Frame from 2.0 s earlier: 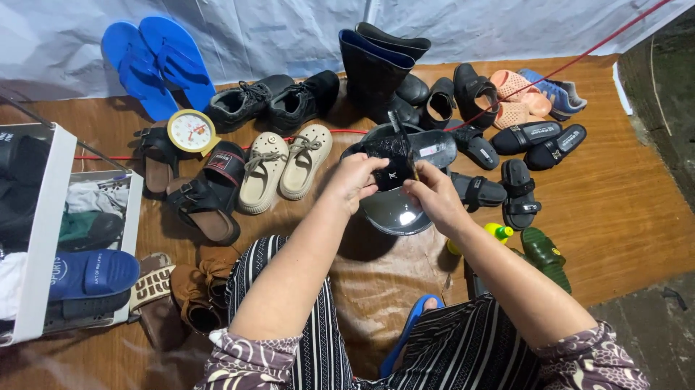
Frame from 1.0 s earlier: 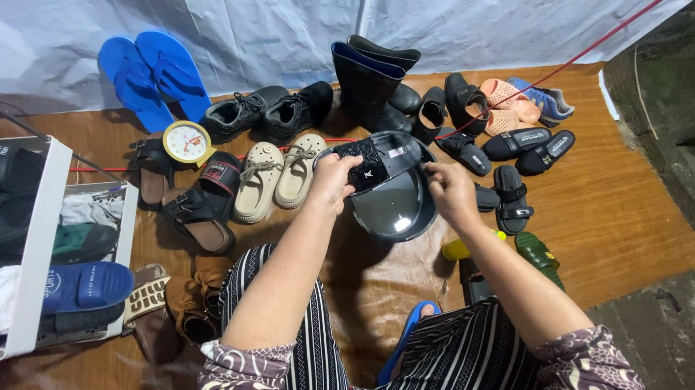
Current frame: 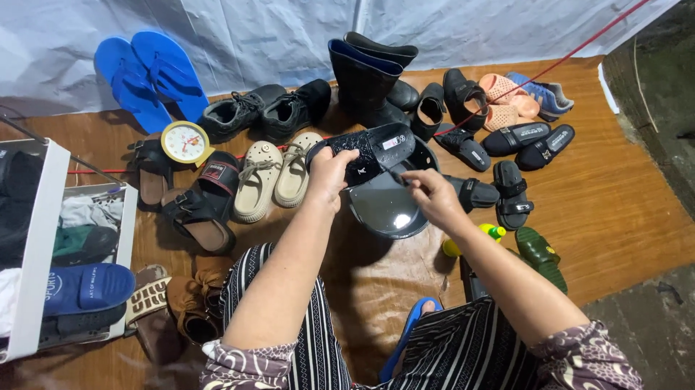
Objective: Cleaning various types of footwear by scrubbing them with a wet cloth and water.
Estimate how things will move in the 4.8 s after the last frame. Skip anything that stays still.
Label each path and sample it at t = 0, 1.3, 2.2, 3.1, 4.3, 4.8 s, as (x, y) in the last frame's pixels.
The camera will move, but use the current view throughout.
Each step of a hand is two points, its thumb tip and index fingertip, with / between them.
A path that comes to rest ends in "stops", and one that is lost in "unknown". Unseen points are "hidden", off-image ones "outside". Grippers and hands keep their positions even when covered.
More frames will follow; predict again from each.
thin black scrub brush: (395, 175) (409, 168) (429, 155) (405, 168) (422, 158) (420, 155)
left hand: (361, 150)/(351, 151) (355, 147)/(346, 148) (353, 146)/(343, 149) (354, 152)/(344, 153) (370, 162)/(356, 167) (375, 169)/(362, 171)
right hand: (412, 188)/(403, 171) (422, 184)/(416, 169) (436, 176)/(433, 161) (414, 186)/(409, 174) (429, 178)/(425, 167) (427, 177)/(424, 164)

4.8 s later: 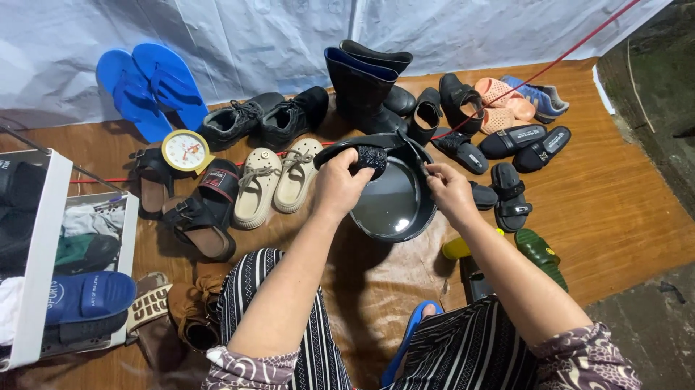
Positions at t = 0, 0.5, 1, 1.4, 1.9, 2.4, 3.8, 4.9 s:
thin black scrub brush: (418, 157) (386, 171) (402, 162) (390, 167) (398, 166) (413, 162) (416, 189) (422, 194)
left hand: (373, 172)/(360, 174) (373, 175)/(362, 170) (374, 172)/(364, 170) (375, 173)/(365, 171) (375, 173)/(363, 173) (373, 164)/(361, 168) (358, 151)/(348, 152) (350, 150)/(347, 152)
right hand: (425, 179)/(421, 166) (399, 190)/(392, 174) (414, 183)/(409, 169) (404, 190)/(398, 174) (411, 190)/(408, 176) (424, 182)/(422, 171) (417, 201)/(413, 189) (419, 206)/(417, 193)

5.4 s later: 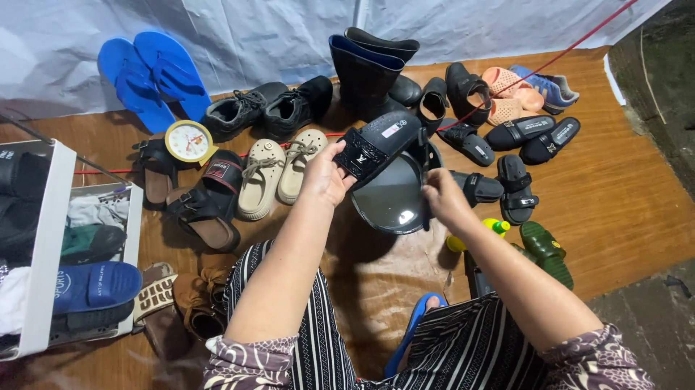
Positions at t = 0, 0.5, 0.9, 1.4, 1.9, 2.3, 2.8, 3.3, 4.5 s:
black slide sandal with textured strap and silver logo: (375, 146) (375, 148) (372, 148) (371, 152) (371, 144) (374, 140) (375, 139) (372, 158) (372, 161)
thin black scrub brush: (425, 173) (417, 173) (395, 191) (382, 187) (410, 159) (418, 164) (411, 160) (419, 169) (400, 173)
left hand: (346, 141)/(346, 143) (347, 141)/(348, 144) (346, 137)/(348, 141) (349, 117)/(361, 138) (361, 132)/(365, 137) (384, 156)/(379, 168) (369, 146)/(374, 164) (347, 120)/(361, 143) (327, 108)/(355, 139)
right hand: (424, 188)/(425, 178) (413, 185)/(415, 178) (389, 209)/(393, 200) (392, 208)/(392, 191) (415, 186)/(415, 170) (427, 187)/(423, 170) (424, 187)/(421, 170) (428, 184)/(427, 172) (415, 194)/(405, 169)

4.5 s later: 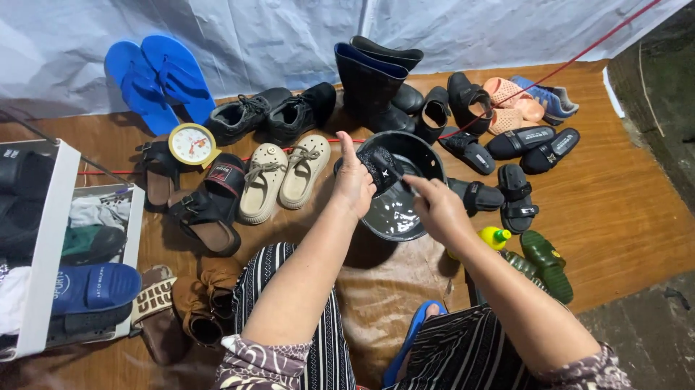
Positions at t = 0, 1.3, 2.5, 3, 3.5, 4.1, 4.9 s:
black slide sandal with textured strap and silver logo: (378, 167) (378, 159) (388, 152) (385, 147) (382, 153) (381, 155) (387, 151)
thin black scrub brush: (404, 180) (394, 184) (394, 203) (412, 182) (422, 178) (416, 173) (431, 165)
left hand: (336, 115)/(360, 145) (313, 120)/(349, 157) (324, 117)/(355, 152) (352, 105)/(364, 130) (356, 111)/(368, 136) (358, 124)/(358, 143) (386, 161)/(377, 157)
right hand: (419, 200)/(409, 175) (412, 210)/(403, 181) (384, 214)/(395, 188) (416, 200)/(412, 178) (424, 200)/(419, 175) (417, 194)/(414, 172) (431, 186)/(429, 163)

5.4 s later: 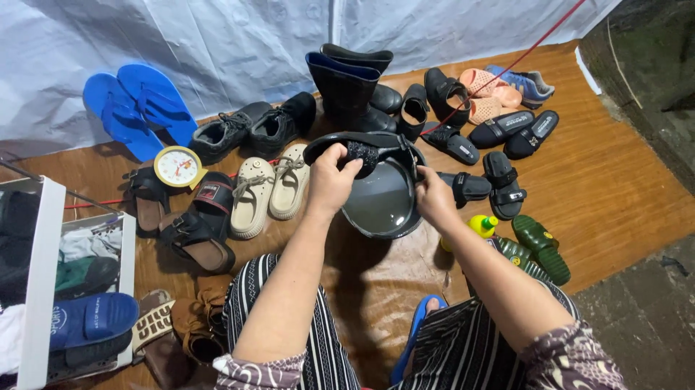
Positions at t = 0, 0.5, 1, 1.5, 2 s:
black slide sandal with textured strap and silver logo: (357, 149) (367, 163) (389, 170) (398, 157) (370, 156)
thin black scrub brush: (414, 163) (410, 162) (417, 151) (441, 145) (432, 139)
left hand: (361, 165)/(352, 163) (369, 176)/(366, 170) (382, 186)/(382, 169) (396, 166)/(390, 177) (366, 160)/(363, 151)
right hand: (416, 187)/(412, 169) (406, 180)/(407, 161) (404, 164)/(407, 158) (423, 158)/(428, 153) (429, 166)/(442, 145)

